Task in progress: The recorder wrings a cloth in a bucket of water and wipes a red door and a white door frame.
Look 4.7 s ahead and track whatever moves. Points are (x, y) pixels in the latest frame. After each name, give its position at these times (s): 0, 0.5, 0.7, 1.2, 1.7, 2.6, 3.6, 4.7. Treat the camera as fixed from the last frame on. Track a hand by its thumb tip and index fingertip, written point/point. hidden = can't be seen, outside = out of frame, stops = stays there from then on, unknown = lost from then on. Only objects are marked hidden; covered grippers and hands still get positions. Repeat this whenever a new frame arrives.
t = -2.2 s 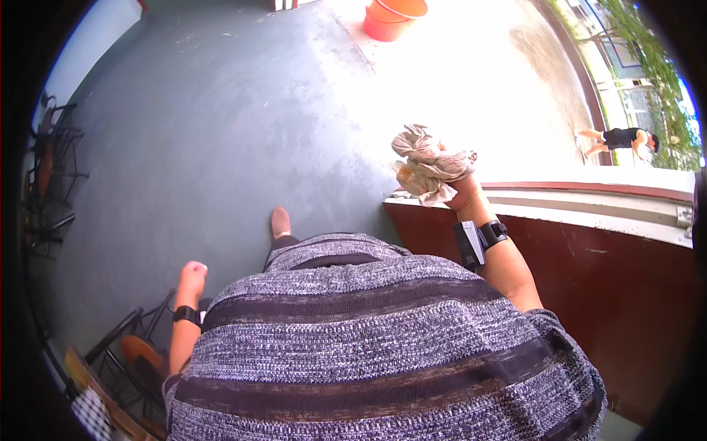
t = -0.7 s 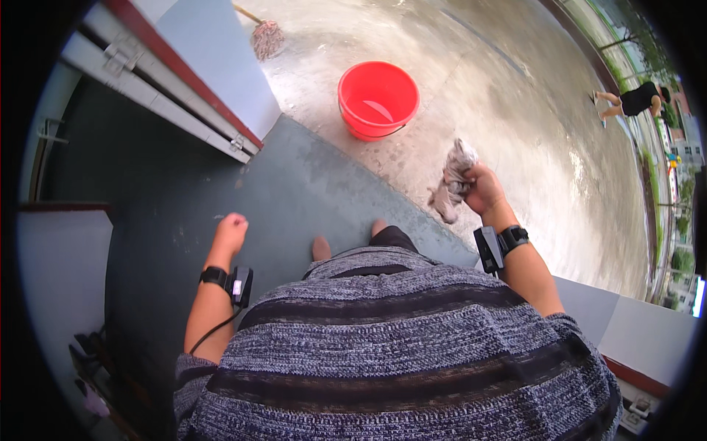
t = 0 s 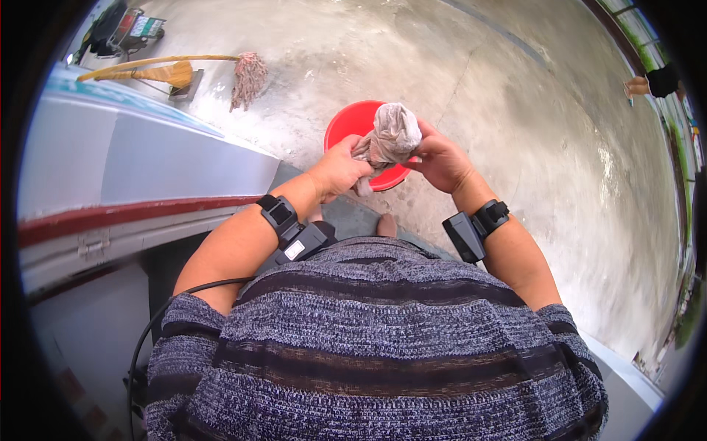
off-white cleaning cloth: (389, 138) (406, 172) (402, 188) (381, 179) (389, 195) (386, 194) (385, 197) (394, 202)
left hand: (373, 168)/(375, 146) (366, 174)/(374, 162) (366, 192)/(374, 183) (374, 224)/(371, 219) (398, 226)/(397, 216) (385, 203)/(391, 199) (386, 202)/(390, 200) (399, 210)/(402, 213)
right hand: (414, 142)/(398, 114) (443, 187)/(446, 176) (439, 196)/(441, 185) (429, 198)/(422, 194) (416, 210)/(417, 206) (413, 216)/(416, 211) (394, 215)/(397, 206) (407, 212)/(408, 210)

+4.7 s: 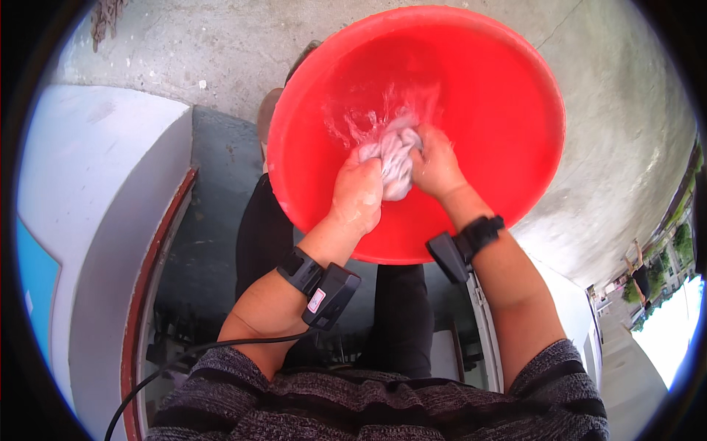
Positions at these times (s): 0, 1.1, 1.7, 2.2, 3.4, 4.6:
off-white cleaning cloth: (394, 152) (454, 188) (514, 362) (553, 285) (621, 412) (484, 417)
left hand: (400, 158)/(401, 146) (445, 217)/(452, 198) (588, 368)/(580, 227) (583, 233)/(555, 218) (667, 316)/(661, 292) (499, 395)/(493, 373)
right hand: (410, 148)/(412, 140) (449, 197)/(434, 160) (541, 347)/(502, 366) (482, 352)/(503, 280) (562, 428)/(584, 380) (475, 400)/(487, 396)

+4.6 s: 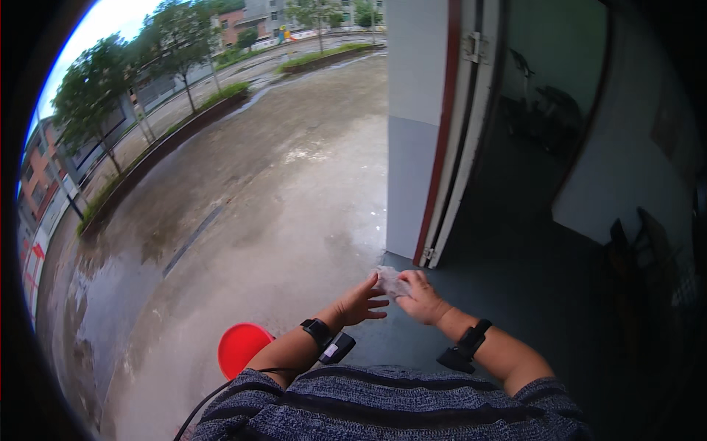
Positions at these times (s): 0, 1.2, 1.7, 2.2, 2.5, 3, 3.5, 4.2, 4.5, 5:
off-white cleaning cloth: (391, 282) hidden (568, 248) (548, 209) (537, 191) (521, 166) (514, 181) (503, 118) (568, 42) outside
red door with white back: (488, 127) (488, 127) (488, 127) (445, 55) (428, 64) (397, 61) (418, 136) (366, 148) (384, 326) outside
left hand: (376, 276)/(386, 284) (516, 178)/(513, 179) (502, 69)/(495, 60) (483, 43)/(476, 38) (484, 45)/(477, 38) (499, 46)/(494, 46) (558, 61)/(551, 58) (618, 108)/(624, 103) (635, 120)/(641, 116) (651, 132)/(660, 135)
right hand: (397, 298)/(401, 278) (551, 351)/(550, 355) (568, 247)/(567, 246) (567, 245)/(569, 247) (555, 215)/(555, 215) (523, 166)/(519, 164) (514, 179)/(507, 182) (503, 110)/(491, 107) (562, 59)/(566, 43) outside

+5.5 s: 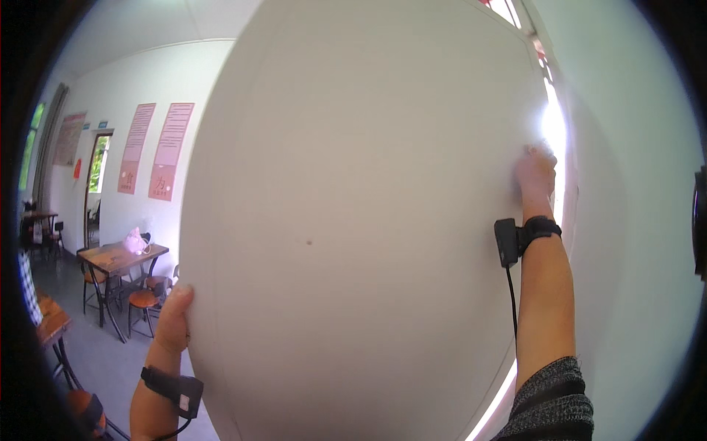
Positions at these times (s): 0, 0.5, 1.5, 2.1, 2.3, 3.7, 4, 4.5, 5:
off-white cleaning cloth: (538, 151) (226, 62) (550, 186) (256, 188) (276, 325) (220, 193) (309, 429) (499, 173) (494, 318)
red door with white back: (359, 232) (372, 235) (367, 276) (384, 263) (386, 276) (361, 328) (399, 316) (368, 319) (366, 321)
left hand: (186, 289)/(203, 273) (186, 291)/(201, 281) (152, 257)/(174, 256) (173, 247)/(190, 246) (180, 264)/(201, 266) (183, 327)/(220, 338) (190, 333)/(220, 335) (165, 330)/(182, 320) (161, 320)/(176, 310)
right hand: (530, 157)/(537, 145) (231, 92)/(223, 73) (549, 221)/(549, 196) (259, 237)/(248, 203) (313, 341)/(292, 328) (252, 212)/(246, 201) outside/(284, 437) (502, 163)/(489, 149) (516, 320)/(516, 315)

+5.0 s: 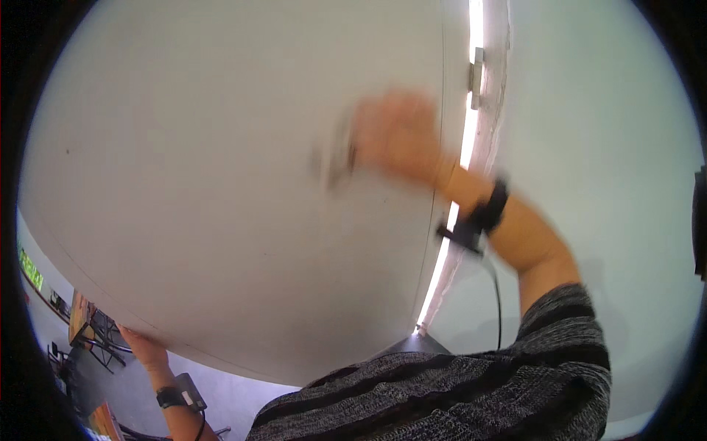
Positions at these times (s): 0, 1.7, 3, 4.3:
off-white cleaning cloth: (337, 152) (339, 61) (233, 269) (284, 227)
red door with white back: (260, 176) (271, 236) (283, 191) (339, 176)
left hand: (120, 316)/(122, 296) (137, 306)/(145, 292) (233, 259)/(241, 261) (291, 225)/(291, 227)
right hand: (367, 147)/(365, 142) (319, 19)/outside (268, 81)/(238, 57) unknown

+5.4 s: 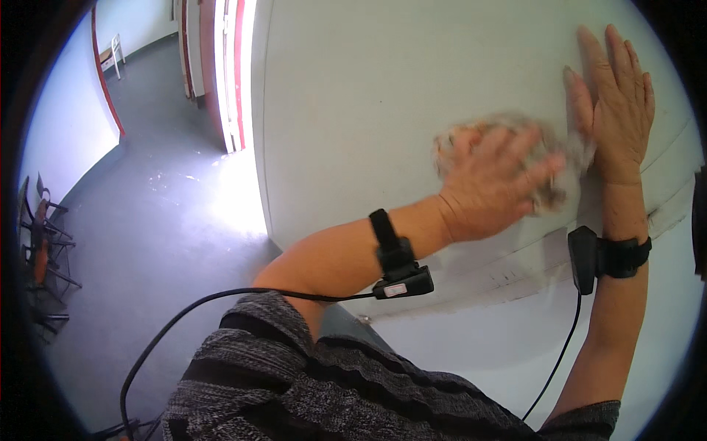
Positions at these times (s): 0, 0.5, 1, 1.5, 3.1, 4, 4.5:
off-white cleaning cloth: (514, 149) (278, 16) outside outside hidden (367, 391) outside
red door with white back: (431, 143) (443, 91) (462, 52) (461, 71) (358, 214) (343, 357) (182, 253)
left hand: (526, 187)/(548, 150) outside outside outside unknown
right hand: (579, 70)/(584, 30) (590, 87)/(590, 44) (588, 89)/(592, 39) (605, 101)/(599, 49) (601, 104)/(629, 46) (360, 398)/(375, 416) outside

